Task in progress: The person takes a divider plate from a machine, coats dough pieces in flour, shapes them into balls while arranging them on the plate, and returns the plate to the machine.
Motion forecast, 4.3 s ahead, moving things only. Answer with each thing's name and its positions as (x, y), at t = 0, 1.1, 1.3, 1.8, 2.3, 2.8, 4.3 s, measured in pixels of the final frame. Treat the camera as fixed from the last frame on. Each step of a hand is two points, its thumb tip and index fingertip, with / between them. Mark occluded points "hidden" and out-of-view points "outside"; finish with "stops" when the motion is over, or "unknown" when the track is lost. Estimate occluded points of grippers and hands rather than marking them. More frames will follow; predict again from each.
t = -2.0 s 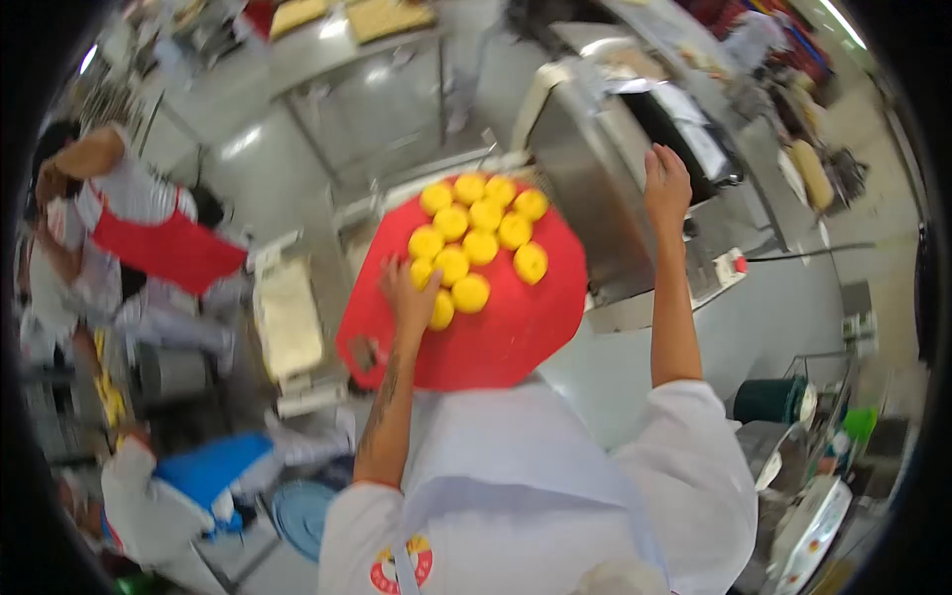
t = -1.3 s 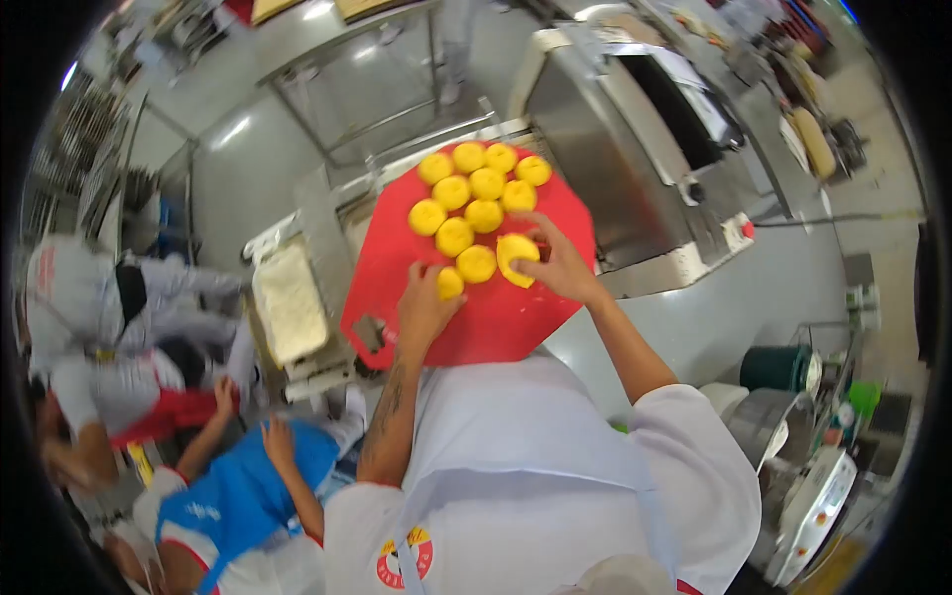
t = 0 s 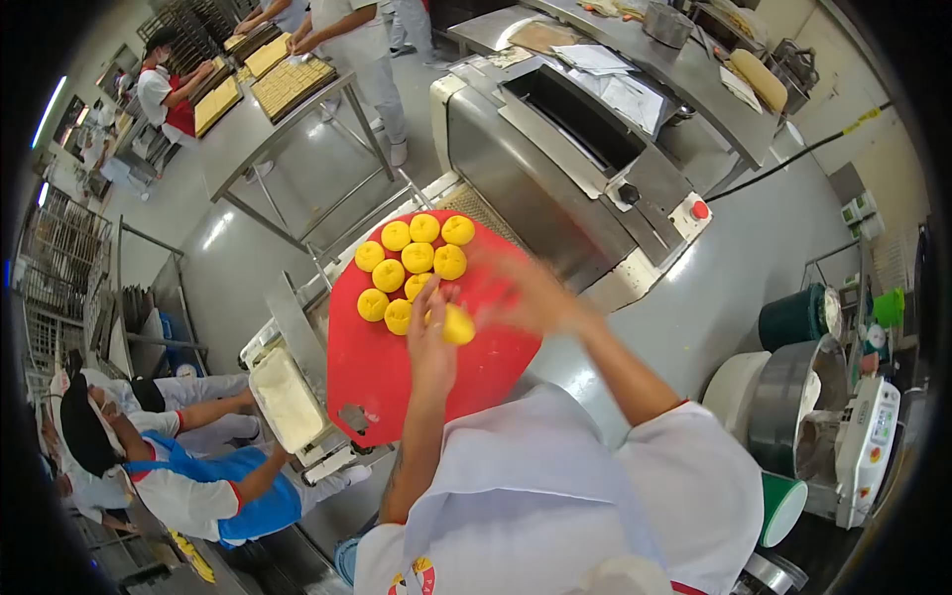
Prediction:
yellow dough ball: (449, 262) (448, 262) (445, 263) (558, 143) (567, 77) hidden hidden
yellow dough ball: (400, 315) (400, 315) (400, 315) (400, 315) (400, 315) (402, 316) (430, 321)
yellow dough ball: hidden (434, 363) (400, 378) (385, 371) (402, 351) (676, 88) hidden
left hand: (429, 298)/(441, 281) (432, 369)/(422, 356) (408, 372)/(390, 363) (384, 359)/(374, 351) (399, 343)/(395, 328) (407, 285)/(357, 275) (447, 314)/(431, 292)
right hand: (482, 312)/(475, 266) (445, 261)/(471, 245) (431, 272)/(459, 257) (572, 122)/(565, 115) (571, 93)/(591, 64) (667, 73)/(688, 53) (558, 130)/(570, 108)

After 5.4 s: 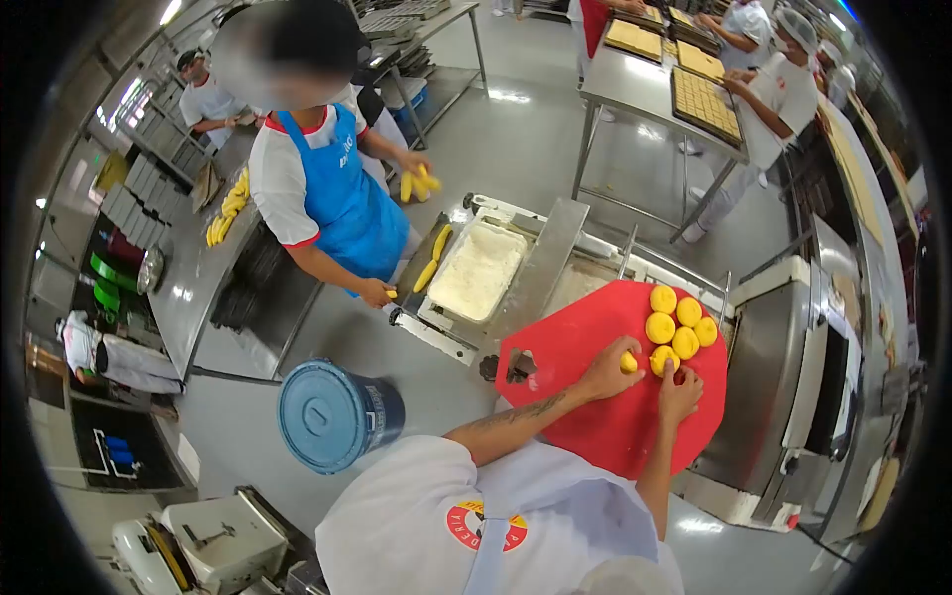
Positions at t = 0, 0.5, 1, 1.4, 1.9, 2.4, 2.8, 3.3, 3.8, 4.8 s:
yellow dough ball: (659, 327) (662, 333) (651, 339) (649, 339) (647, 338) (645, 349) (647, 350) (799, 426) hidden hidden
yellow dough ball: (628, 361) hidden hidden hidden (623, 353) (620, 357) (620, 357) (679, 402) (622, 403) (636, 414)
yellow dough ball: (663, 360) (646, 400) (651, 404) (645, 407) (654, 406) (882, 448) (848, 381) hidden hidden hidden
left hand: (640, 362)/(637, 347) (662, 344)/(658, 322) (651, 352)/(653, 325) (652, 352)/(653, 326) (650, 345)/(651, 329) (647, 359)/(652, 339) (648, 357)/(653, 337) (708, 414)/(723, 382) (650, 381)/(647, 389) (619, 367)/(626, 352)
right hand: (670, 364)/(685, 371) (666, 403)/(666, 388) (671, 398)/(662, 387) (667, 400)/(657, 388) (676, 400)/(662, 389) unknown

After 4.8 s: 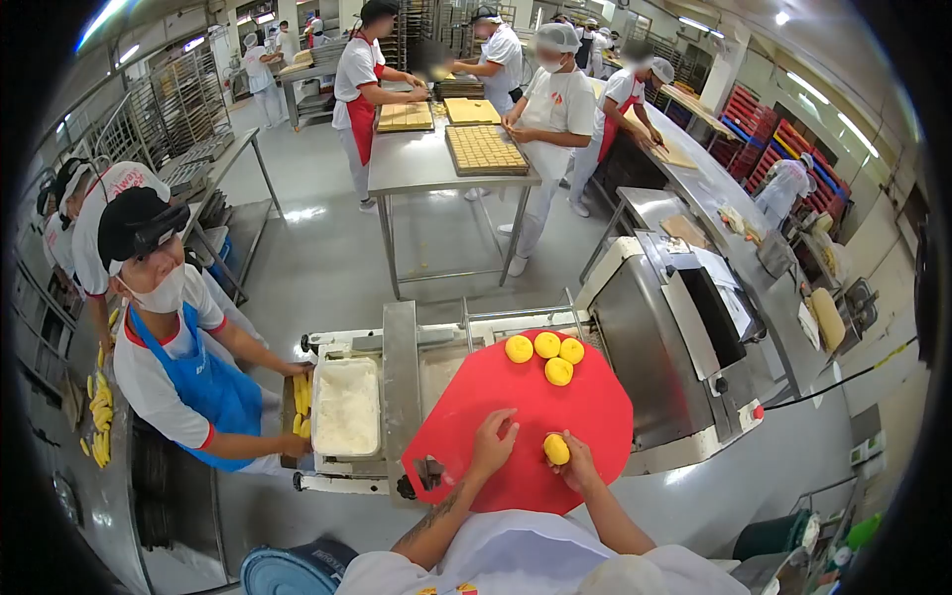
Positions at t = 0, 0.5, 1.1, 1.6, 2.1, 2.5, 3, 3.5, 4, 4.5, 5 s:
yellow dough ball: (519, 348) (519, 348) (519, 348) (514, 347) (521, 377) (554, 390) (557, 402) (560, 415) (564, 431) (653, 386) (716, 330)
yellow dough ball: (547, 345) (547, 345) (547, 345) (547, 345) (547, 345) (550, 355) (650, 359) (728, 346) hidden hidden hidden
yellow dough ball: (571, 351) (571, 351) (571, 351) (571, 351) (571, 348) (723, 301) hidden hidden hidden hidden hidden
yellow dough ball: (558, 370) (558, 370) (558, 370) (558, 370) (558, 370) (586, 370) (634, 369) (553, 412) (825, 289) hidden hidden
yellow dough ball: (556, 449) (551, 450) (756, 344) (721, 347) hidden hidden hidden hidden hidden hidden hidden
left hand: (515, 426)/(513, 411) (517, 427)/(516, 413) (516, 428)/(517, 416) (524, 341)/(508, 320) (544, 355)/(528, 345) (560, 364)/(547, 343) (652, 374)/(654, 333) (557, 425)/(559, 398) (580, 397)/(584, 401) (630, 393)/(623, 378) (547, 436)/(541, 422)
right hand: (568, 433)/(551, 436) (563, 440)/(550, 439) (758, 344)/(770, 328) (745, 353)/(749, 349) (572, 352)/(590, 336) (725, 298)/(740, 284) (664, 357)/(666, 330) (728, 356)/(731, 351) (825, 289)/(834, 282) (649, 401)/(663, 366) (735, 354)/(744, 341)

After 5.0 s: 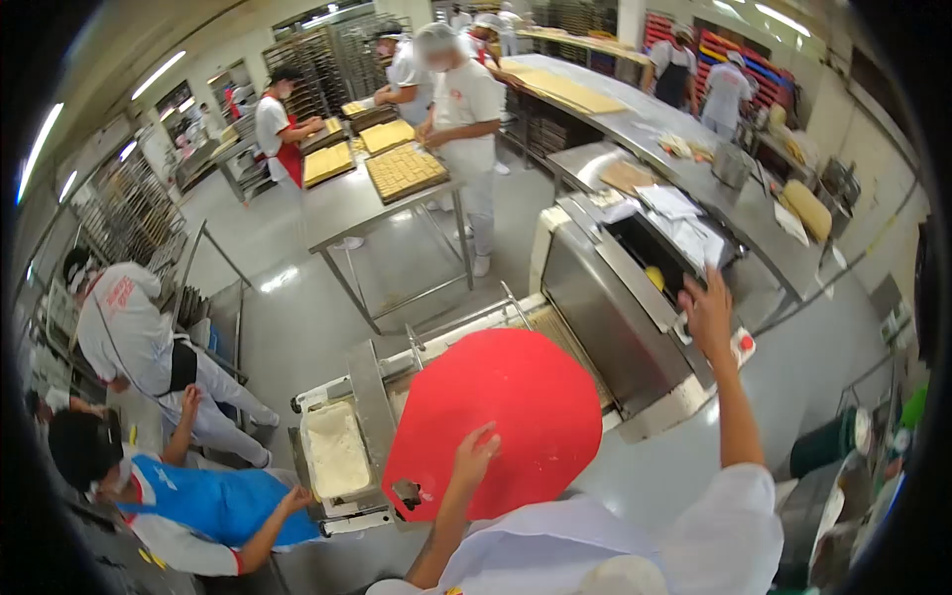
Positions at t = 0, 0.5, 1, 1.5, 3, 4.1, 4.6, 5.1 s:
red divider plate: (498, 422) (484, 430) (487, 432) (486, 435) outside hidden hidden hidden
left hand: (495, 438)/(490, 425) (416, 506)/(419, 524) (424, 515)/(433, 520) (436, 513)/(442, 502) outside unknown
right hand: (684, 297)/(691, 279) (593, 382)/(599, 382) (569, 378)/(585, 366) (570, 369)/(584, 357) (295, 561)/(301, 577) unknown

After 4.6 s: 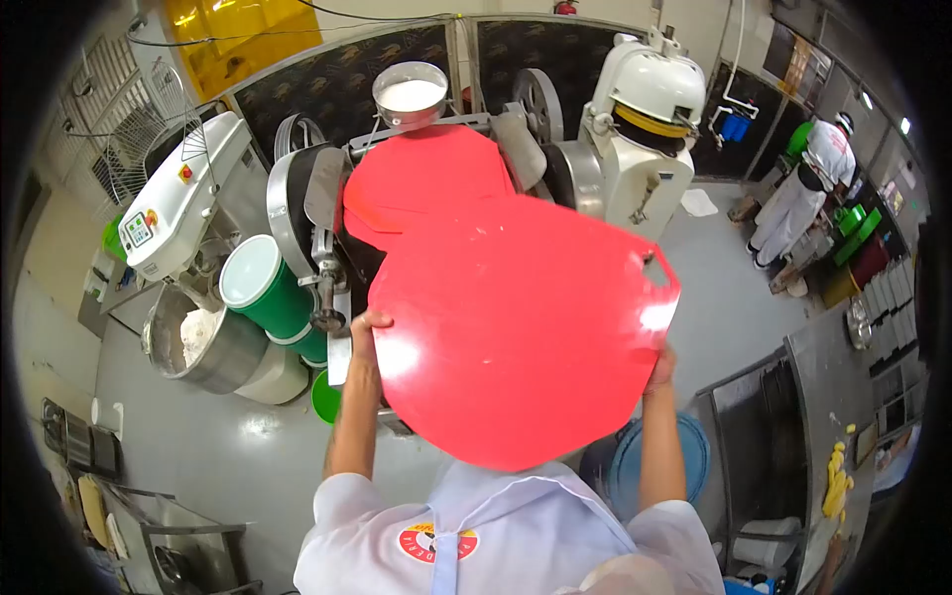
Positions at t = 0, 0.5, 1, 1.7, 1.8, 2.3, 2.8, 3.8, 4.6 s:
red divider plate: (518, 327) (427, 160) (604, 311) stops
left hand: (384, 321)/(407, 297) (390, 324)/(420, 312) (443, 325)/(464, 329) (669, 467)/(665, 468) (661, 495)/(655, 497) (669, 540)/(665, 537) (632, 490)/(627, 488) (598, 507)/(591, 505) (614, 517)/(608, 514)
right hand: (665, 332)/(635, 322) (460, 222)/(456, 214) (482, 325)/(474, 325) (564, 586)/(565, 580) (564, 594)/(562, 586) outside outside outside outside

